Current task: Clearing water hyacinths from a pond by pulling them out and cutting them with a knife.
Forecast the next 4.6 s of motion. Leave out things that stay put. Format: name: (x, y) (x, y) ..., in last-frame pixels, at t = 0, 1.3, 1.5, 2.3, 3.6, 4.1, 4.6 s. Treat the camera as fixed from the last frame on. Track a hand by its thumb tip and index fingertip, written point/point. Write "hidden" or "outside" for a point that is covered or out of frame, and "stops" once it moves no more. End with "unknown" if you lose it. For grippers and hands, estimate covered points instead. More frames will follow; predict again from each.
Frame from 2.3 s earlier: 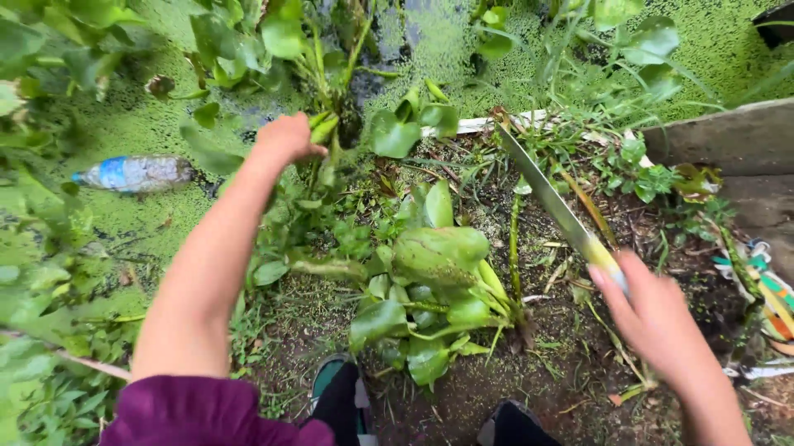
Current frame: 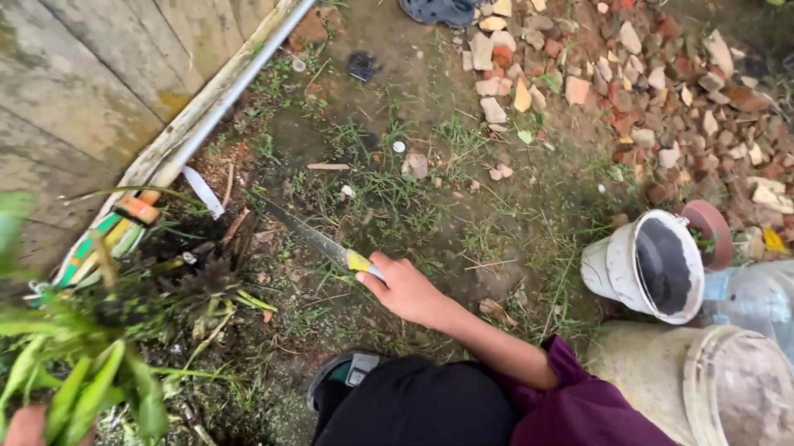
large knife with yellow handle: (323, 242) (336, 241) (342, 243) (267, 221) (270, 261) (274, 266) (293, 237)
leafy water hyacinth clump: (81, 372) (87, 366) (88, 366) (128, 275) outside outside outside
right hand: (360, 277)/(371, 277) (357, 273)/(366, 270) (360, 274)/(367, 269) (308, 238)/(326, 230) (310, 283)/(318, 280) (308, 287)/(323, 278) (343, 266)/(363, 268)

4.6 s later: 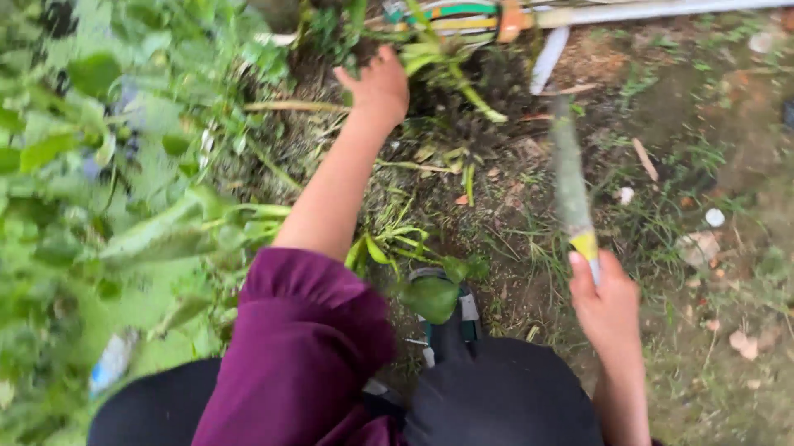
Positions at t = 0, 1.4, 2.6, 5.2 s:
large knife with yellow handle: (573, 188) (459, 118) (482, 79) hidden
leafy water hyacinth clump: (254, 227) (264, 248) (176, 250) hidden
broad-leaved water hyacinth bunch: (366, 251) (304, 290) (211, 297) hidden
small water hyacinth sprig: (424, 56) (306, 233) (150, 236) hidden
left hand: (406, 99)/(383, 47) (345, 280)/(314, 216) (203, 248)/(120, 222) unknown
right hand: (577, 257)/(583, 276) (496, 194)/(503, 205) (504, 154)/(506, 167) unknown

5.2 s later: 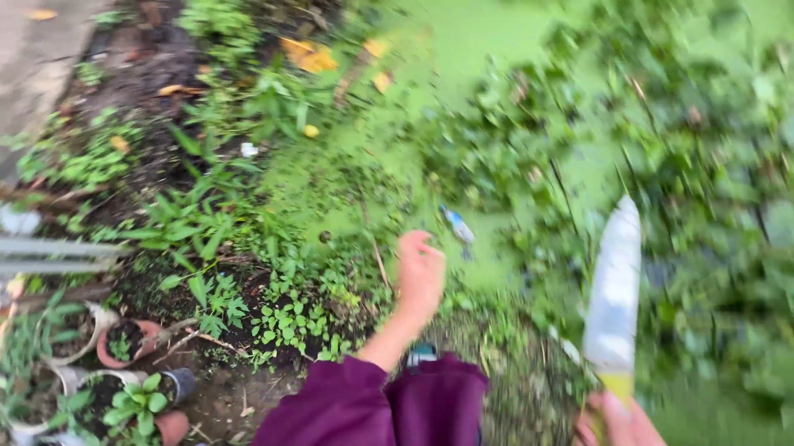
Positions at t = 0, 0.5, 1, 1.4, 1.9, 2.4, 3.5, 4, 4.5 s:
large knife with yellow handle: (613, 316) outside outside (647, 431) outside (590, 442) (592, 416) (582, 404) (558, 329)
long-stemmed water hyacinth: hidden hidden (595, 275) (595, 275) (595, 275) (589, 278) (520, 296) (488, 271) (497, 264)
left hand: (430, 257)/(427, 240) outside unknown
right hand: (604, 393)/(596, 397) outside outside (611, 439)/(606, 443) outside outside (562, 435)/(556, 431) (556, 421)/(552, 420) (543, 358)/(539, 358)

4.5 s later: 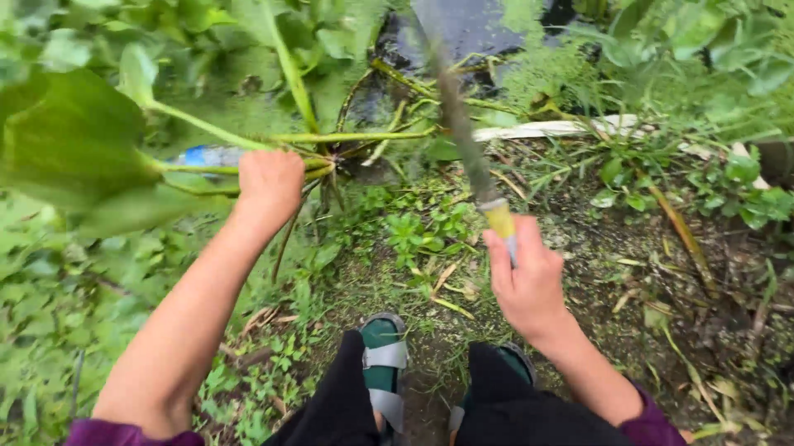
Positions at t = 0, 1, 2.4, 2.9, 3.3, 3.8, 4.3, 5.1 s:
large knife with yellow handle: (466, 136) (377, 95) (572, 217) (776, 367) outside outside outside outside
long-stemmed water hyacinth: (254, 161) (162, 225) (455, 104) (740, 287) (771, 334) (781, 338) (741, 278) (630, 276)
left hand: (289, 173)/(289, 182) (166, 231)/(173, 221) (419, 103)/(438, 100) (645, 282)/(677, 258) (715, 344)/(759, 340) (748, 339)/(767, 339) (701, 301)/(707, 279) (576, 289)/(599, 271)
right hand: (500, 233)/(497, 237) (405, 199)/(405, 204) (588, 268)/(593, 271) (706, 428)/(687, 434) outside outside outside outside

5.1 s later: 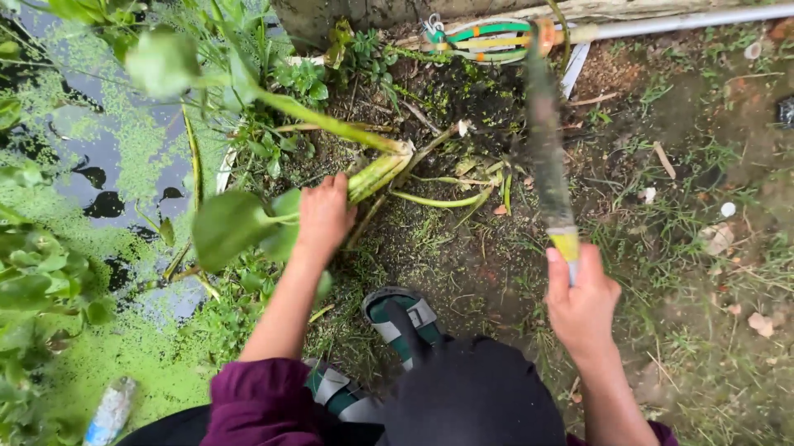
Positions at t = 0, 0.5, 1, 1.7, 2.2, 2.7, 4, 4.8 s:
large knife with yellow handle: (550, 155) (585, 149) (541, 163) (505, 189) (543, 198) (519, 207) (486, 193) (441, 160)
long-stemmed water hyacinth: (341, 180) (349, 136) (374, 161) (386, 137) (429, 171) (351, 167) (213, 152) (276, 330)
left hand: (352, 214)/(342, 193) (376, 161)/(354, 144) (392, 192)/(377, 170) (398, 175)/(377, 153) (443, 214)/(431, 182) (396, 193)/(378, 164) (271, 172)/(237, 163) (311, 354)/(299, 331)
right hand: (562, 253)/(562, 258) (562, 255)/(551, 257) (551, 255)/(548, 260) (524, 259)/(539, 275) (553, 271)/(549, 285) (539, 274)/(541, 288) (510, 265)/(524, 275) (480, 227)/(488, 239)

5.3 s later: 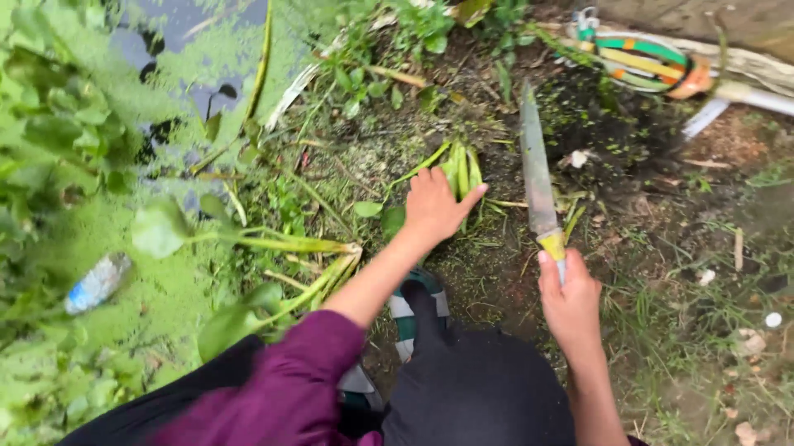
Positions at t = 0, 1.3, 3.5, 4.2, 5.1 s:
large knife with yellow handle: (538, 176) (662, 219) hidden hidden hidden
small bulbous water hyacinth: (453, 177) (549, 115) (267, 260) stops
left hand: (483, 189)/(439, 182) (525, 145)/(520, 148) (139, 159)/(128, 122) (106, 179)/(95, 201) (212, 160)/(205, 153)
right hand: (548, 254)/(546, 267) (626, 296)/(632, 313) unknown

